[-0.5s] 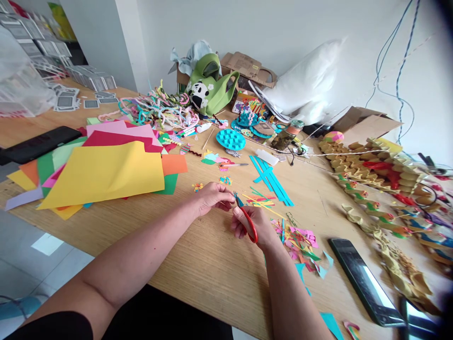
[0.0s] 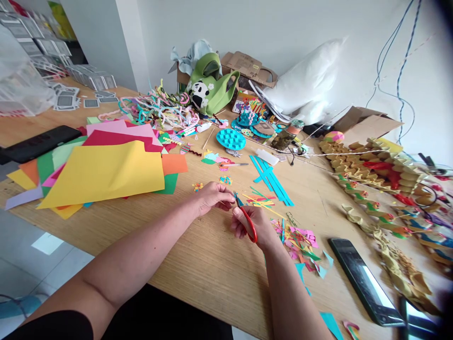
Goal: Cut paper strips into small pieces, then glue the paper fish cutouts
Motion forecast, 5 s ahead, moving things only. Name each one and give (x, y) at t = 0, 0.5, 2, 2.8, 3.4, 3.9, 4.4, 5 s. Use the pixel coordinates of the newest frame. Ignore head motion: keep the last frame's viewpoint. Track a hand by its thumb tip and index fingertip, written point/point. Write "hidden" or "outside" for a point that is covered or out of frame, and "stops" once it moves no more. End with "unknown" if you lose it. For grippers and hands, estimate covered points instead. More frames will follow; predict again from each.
red-handled scissors: (246, 218) (245, 217) (245, 217) (245, 217) (245, 217) (245, 217) (246, 217) (254, 212)
small blue paper piece: (239, 202) hidden hidden hidden hidden hidden hidden (230, 204)
left hand: (238, 201)/(233, 198) (238, 200)/(233, 198) (238, 200)/(234, 198) (238, 199)/(234, 198) (236, 198)/(233, 197) (235, 199)/(234, 198) (237, 199)/(234, 198) (202, 187)/(203, 189)
right hand: (231, 209)/(235, 223) (231, 209)/(235, 223) (230, 210)/(236, 223) (230, 209)/(236, 223) (229, 210)/(237, 223) (230, 208)/(236, 222) (228, 211)/(238, 224) (239, 200)/(242, 216)

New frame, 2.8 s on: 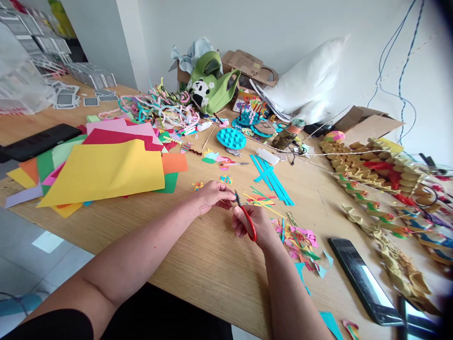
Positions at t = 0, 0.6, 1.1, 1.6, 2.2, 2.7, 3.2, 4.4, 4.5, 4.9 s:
red-handled scissors: (245, 216) (245, 217) (246, 217) (246, 216) (255, 211) (256, 210) (258, 209) (264, 208) (252, 213) (218, 222)
small blue paper piece: hidden hidden hidden hidden (231, 203) (231, 203) (231, 203) (233, 194) hidden hidden
left hand: (239, 199)/(234, 197) (236, 197)/(234, 196) (236, 198)/(234, 197) (237, 199)/(235, 197) (203, 186)/(204, 189) (198, 185)/(201, 188) (199, 181)/(202, 184) (229, 191)/(228, 196) (221, 178)/(221, 183) (211, 164)/(210, 166)
right hand: (230, 209)/(236, 222) (230, 209)/(237, 222) (230, 208)/(237, 222) (228, 210)/(238, 223) (239, 199)/(242, 215) (241, 198)/(244, 214) (244, 196)/(245, 211) (256, 192)/(250, 201) (241, 199)/(244, 200) (207, 227)/(213, 209)

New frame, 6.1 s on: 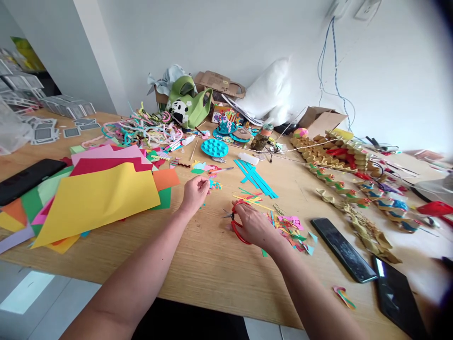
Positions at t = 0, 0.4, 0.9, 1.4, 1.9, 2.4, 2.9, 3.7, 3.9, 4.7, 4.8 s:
red-handled scissors: (236, 220) (241, 236) (246, 236) (253, 226) (259, 224) (250, 206) (259, 209) (266, 216) (231, 226) (230, 222) (218, 215)
right hand: (231, 224)/(234, 215) (233, 239)/(238, 232) (238, 238)/(243, 232) (246, 226)/(249, 220) (254, 218)/(258, 216) (252, 205)/(250, 205) (257, 205)/(257, 206) (267, 214)/(263, 211) (234, 227)/(227, 221) (233, 224)/(227, 220) (224, 218)/(218, 214)

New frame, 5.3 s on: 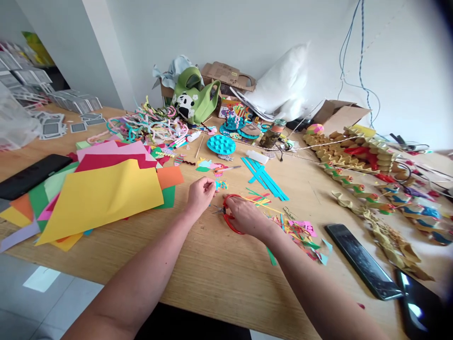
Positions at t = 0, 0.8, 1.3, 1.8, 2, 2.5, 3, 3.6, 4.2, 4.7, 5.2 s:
red-handled scissors: (227, 212) (229, 200) (244, 218) (241, 250) (275, 225) (259, 212) (254, 199) (260, 189) (257, 189) (259, 186) (256, 192)
bunch of thin multicolored paper strips: (260, 199) (260, 199) (260, 199) (260, 199) (260, 199) (260, 199) (250, 198) (249, 192) (249, 192) (249, 192) (248, 188)
right hand: (231, 217)/(228, 211) (231, 199)/(229, 198) (249, 222)/(242, 216) (250, 253)/(243, 251) (272, 225)/(263, 221) (266, 214)/(254, 211) (257, 199)/(250, 197) (259, 188)/(257, 185) (255, 192)/(252, 186) (257, 185)/(253, 183) (255, 192)/(251, 190)

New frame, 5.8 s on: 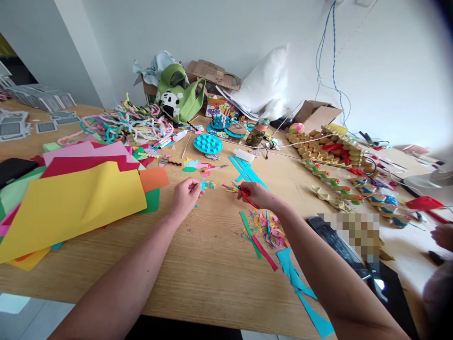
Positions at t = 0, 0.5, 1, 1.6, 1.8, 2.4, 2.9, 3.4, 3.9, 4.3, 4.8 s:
red-handled scissors: (246, 195) (247, 200) (237, 203) (247, 209) (245, 211) (246, 211) (237, 222) stops
small blue paper piece: hidden hidden (222, 207) (226, 201) (222, 201) (219, 197) (219, 198) (221, 201) stops
bunch of thin multicolored paper strips: (233, 189) (242, 193) stops
left hand: (204, 184)/(202, 187) (204, 185)/(203, 188) (225, 207)/(222, 208) (228, 201)/(225, 206) (229, 204)/(224, 209) (224, 198)/(221, 204) (222, 198)/(220, 202) (224, 201)/(221, 208) (224, 202)/(221, 203) stops
right hand: (244, 197)/(239, 197) (245, 201)/(241, 200) (218, 202)/(228, 199) (229, 204)/(234, 205) (227, 206)/(232, 208) (234, 201)/(231, 208) (220, 218)/(226, 230) (220, 219)/(225, 230) (221, 218)/(223, 231) (220, 216)/(221, 229) (221, 216)/(220, 228)

